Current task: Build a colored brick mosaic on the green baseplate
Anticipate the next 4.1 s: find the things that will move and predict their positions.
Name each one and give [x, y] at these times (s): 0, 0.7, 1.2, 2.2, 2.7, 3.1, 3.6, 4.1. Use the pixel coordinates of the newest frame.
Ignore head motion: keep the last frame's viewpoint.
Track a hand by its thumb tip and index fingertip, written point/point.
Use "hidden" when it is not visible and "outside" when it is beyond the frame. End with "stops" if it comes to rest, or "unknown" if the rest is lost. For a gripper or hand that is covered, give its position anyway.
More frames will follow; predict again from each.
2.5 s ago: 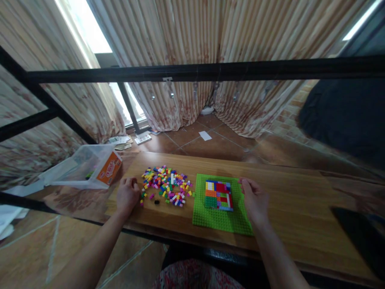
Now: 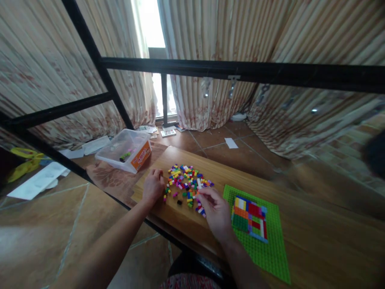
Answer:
small lilac brick: [198, 193] [276, 217] [268, 212] [264, 209] stops
right hand: [199, 195]/[196, 194] [277, 216]/[273, 212] [268, 209]/[264, 212] [265, 208]/[261, 210] [264, 207]/[261, 212] [286, 221]/[275, 223] [220, 218]/[215, 222] [210, 210]/[207, 212]

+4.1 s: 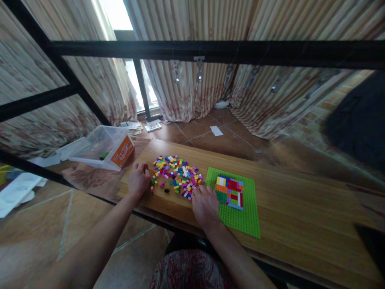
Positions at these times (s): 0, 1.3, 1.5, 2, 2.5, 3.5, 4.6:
small pink brick: [194, 190] [242, 191] [240, 189] [241, 188] [242, 189] hidden [241, 191]
right hand: [195, 194]/[194, 196] [244, 190]/[243, 192] [242, 190]/[241, 190] [244, 190]/[242, 189] [242, 189]/[241, 188] [221, 186]/[222, 177] [183, 172]/[182, 175]

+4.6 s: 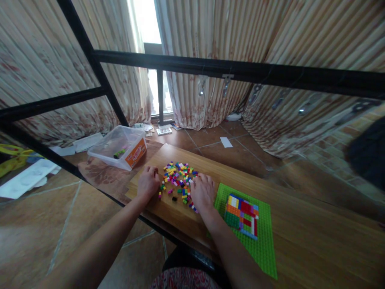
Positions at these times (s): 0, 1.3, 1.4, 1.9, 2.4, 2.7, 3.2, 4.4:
long white brick: hidden [209, 186] [208, 185] [214, 183] [225, 206] [239, 229] [258, 221] [247, 213]
right hand: [193, 182]/[192, 184] [201, 185]/[201, 186] [201, 184]/[201, 185] [206, 181]/[205, 180] [227, 204]/[224, 196] [241, 233]/[238, 225] [263, 224]/[258, 223] [256, 210]/[257, 204]

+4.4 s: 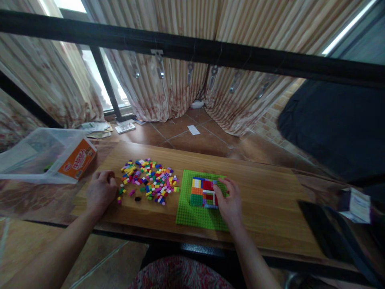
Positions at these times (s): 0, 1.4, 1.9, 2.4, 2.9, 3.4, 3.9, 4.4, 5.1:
small pale brick: hidden hidden hidden [170, 192] [196, 206] [218, 194] [216, 191] [216, 191] hidden
right hand: [214, 187]/[216, 181] [231, 189]/[227, 186] [173, 199]/[168, 199] [168, 192]/[168, 194] [195, 210]/[193, 207] [220, 194]/[218, 193] [217, 191]/[216, 190] [214, 192]/[217, 191] [209, 194]/[207, 195]

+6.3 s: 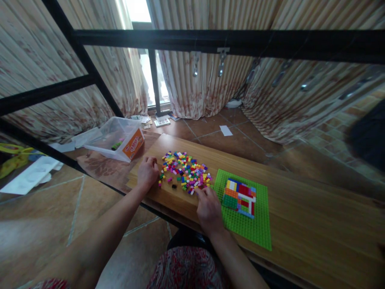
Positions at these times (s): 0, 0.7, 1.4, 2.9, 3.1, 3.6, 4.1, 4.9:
dark purple brick: hidden [201, 192] [204, 194] [198, 191] [199, 190] [209, 196] [256, 209] [245, 198]
right hand: [202, 197]/[194, 190] [201, 195]/[200, 189] [200, 194]/[202, 194] [198, 190]/[193, 189] [198, 189]/[193, 187] [208, 196]/[211, 195] [256, 211]/[252, 206] [248, 200]/[245, 199]

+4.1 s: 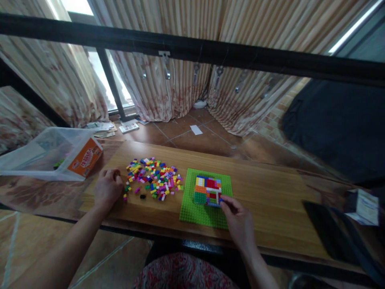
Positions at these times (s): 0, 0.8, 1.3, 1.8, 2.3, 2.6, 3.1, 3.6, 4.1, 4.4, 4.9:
small black brick: [143, 197] [143, 197] [143, 197] [143, 197] [141, 200] [184, 201] [209, 192] stops
dark purple brick: [221, 200] [213, 192] [173, 204] [161, 198] hidden hidden hidden hidden hidden hidden hidden
right hand: [221, 202]/[219, 198] [215, 194]/[213, 192] [174, 204]/[170, 207] [161, 194]/[159, 196] [142, 201]/[141, 203] [186, 203]/[182, 200] [211, 193]/[209, 193] [209, 189]/[207, 192] stops

